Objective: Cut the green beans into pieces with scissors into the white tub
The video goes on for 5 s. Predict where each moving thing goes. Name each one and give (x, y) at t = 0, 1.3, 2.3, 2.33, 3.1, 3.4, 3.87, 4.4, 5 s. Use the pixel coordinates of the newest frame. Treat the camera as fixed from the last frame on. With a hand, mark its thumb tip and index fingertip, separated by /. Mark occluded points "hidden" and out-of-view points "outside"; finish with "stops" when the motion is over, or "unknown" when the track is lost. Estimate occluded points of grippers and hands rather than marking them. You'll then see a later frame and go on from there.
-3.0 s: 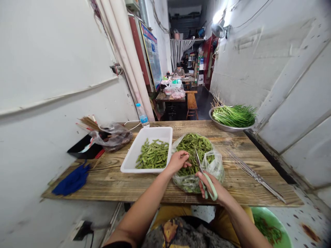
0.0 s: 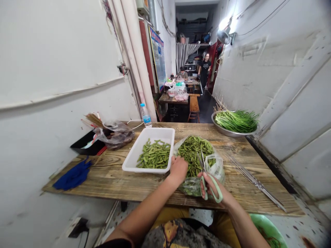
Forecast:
scissors with pale green handles: (205, 175) (202, 178) (203, 176) (203, 175) (203, 180) (202, 180) (200, 180) (201, 180) (202, 177)
left hand: (184, 164)/(186, 169) (191, 158)/(186, 157) (172, 150)/(172, 144) (174, 152)/(175, 146) (191, 164)/(192, 164) (191, 160)/(191, 161) (192, 159)/(190, 162) (193, 163)/(192, 164) (167, 149)/(167, 144)
right hand: (203, 172)/(199, 177) (199, 175)/(196, 180) (201, 172)/(197, 176) (202, 172)/(197, 176) (197, 177)/(198, 185) (197, 178)/(198, 187) (195, 178)/(197, 187) (197, 179)/(195, 184) (200, 175)/(196, 179)

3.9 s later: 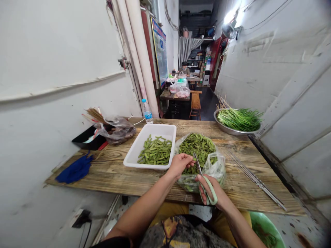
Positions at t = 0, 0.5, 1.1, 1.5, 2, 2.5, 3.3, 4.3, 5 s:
scissors with pale green handles: (202, 178) (203, 178) (205, 174) (206, 175) (204, 177) (202, 177) (211, 174) (202, 179) (202, 176)
left hand: (194, 157)/(192, 159) (195, 160)/(194, 161) (169, 146)/(169, 140) (184, 160)/(185, 163) (196, 160)/(193, 162) (196, 162)/(193, 165) (191, 160)/(194, 161) (196, 162)/(195, 163) (194, 160)/(193, 160)
right hand: (197, 176)/(198, 185) (199, 176)/(197, 181) (203, 172)/(198, 177) (205, 172)/(199, 176) (200, 174)/(199, 182) (197, 176)/(198, 184) (208, 171)/(203, 174) (197, 179)/(199, 186) (198, 176)/(197, 181)

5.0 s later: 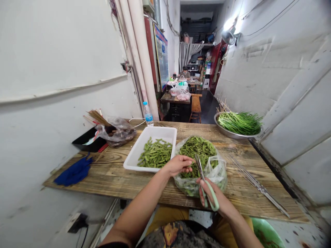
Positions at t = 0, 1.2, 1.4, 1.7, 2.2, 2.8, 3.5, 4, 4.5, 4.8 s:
green bean pod: (194, 161) (180, 155) hidden hidden hidden hidden hidden hidden hidden hidden
green bean pod: hidden hidden hidden hidden (192, 157) (193, 166) (192, 164) (197, 167) hidden hidden
left hand: (195, 163)/(194, 163) (180, 156)/(178, 155) (172, 152)/(173, 150) (183, 165)/(184, 172) (192, 158)/(193, 157) (197, 165)/(192, 165) (192, 165)/(190, 162) (196, 168)/(198, 166) (194, 169)/(193, 168) (196, 165)/(197, 165)
right hand: (199, 180)/(198, 185) (202, 178)/(200, 184) (205, 176)/(198, 179) (205, 178)/(199, 181) (203, 177)/(200, 183) (197, 181)/(199, 190) unknown

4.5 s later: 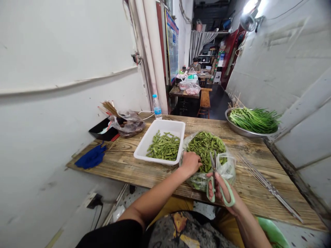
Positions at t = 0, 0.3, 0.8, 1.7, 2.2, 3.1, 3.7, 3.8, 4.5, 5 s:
left hand: (202, 164)/(200, 163) (204, 161)/(205, 161) (202, 163)/(202, 165) (198, 163)/(198, 165) (203, 162)/(202, 166) (204, 159)/(200, 160) (188, 151)/(189, 153) (196, 161)/(195, 165) (199, 160)/(200, 158) (202, 159)/(202, 161)
right hand: (215, 172)/(209, 176) (212, 175)/(209, 181) (206, 181)/(207, 185) (211, 176)/(206, 181) (205, 180)/(204, 183) (208, 176)/(207, 186) (214, 172)/(205, 174) (214, 173)/(206, 175) (208, 176)/(207, 185) (205, 176)/(205, 185)

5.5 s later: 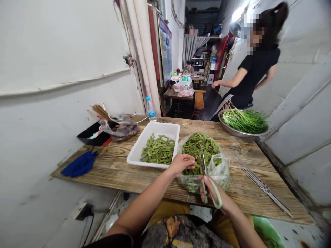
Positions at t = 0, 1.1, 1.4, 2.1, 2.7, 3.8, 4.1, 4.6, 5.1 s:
green bean pod: (195, 162) (170, 142) hidden hidden hidden hidden hidden hidden hidden
green bean pod: hidden hidden hidden hidden (193, 161) (198, 165) (197, 160) (199, 162) hidden
left hand: (198, 161)/(195, 160) (171, 143)/(172, 142) (189, 166)/(191, 165) (185, 175)/(186, 174) (193, 162)/(193, 161) (199, 165)/(197, 167) (198, 158)/(191, 158) (201, 161)/(193, 163) (189, 166)/(187, 169)

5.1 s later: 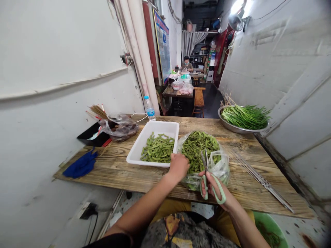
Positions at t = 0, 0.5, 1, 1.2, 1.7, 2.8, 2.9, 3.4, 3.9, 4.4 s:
green bean pod: hidden (192, 163) (194, 157) (195, 158) (194, 158) hidden hidden hidden hidden hidden
left hand: (189, 164)/(187, 167) (193, 164)/(193, 166) (195, 157)/(195, 160) (196, 159)/(196, 162) (196, 157)/(194, 163) (197, 174)/(196, 167) (198, 175)/(198, 168) (191, 164)/(194, 160) (200, 159)/(197, 155) (195, 152)/(192, 154)
right hand: (207, 172)/(200, 175) (204, 173)/(200, 178) (202, 177)/(198, 178) (201, 177)/(197, 178) (201, 177)/(198, 179) (208, 175)/(205, 180) (207, 175)/(204, 180) (208, 176)/(207, 184) (205, 176)/(203, 184) (205, 177)/(199, 178)

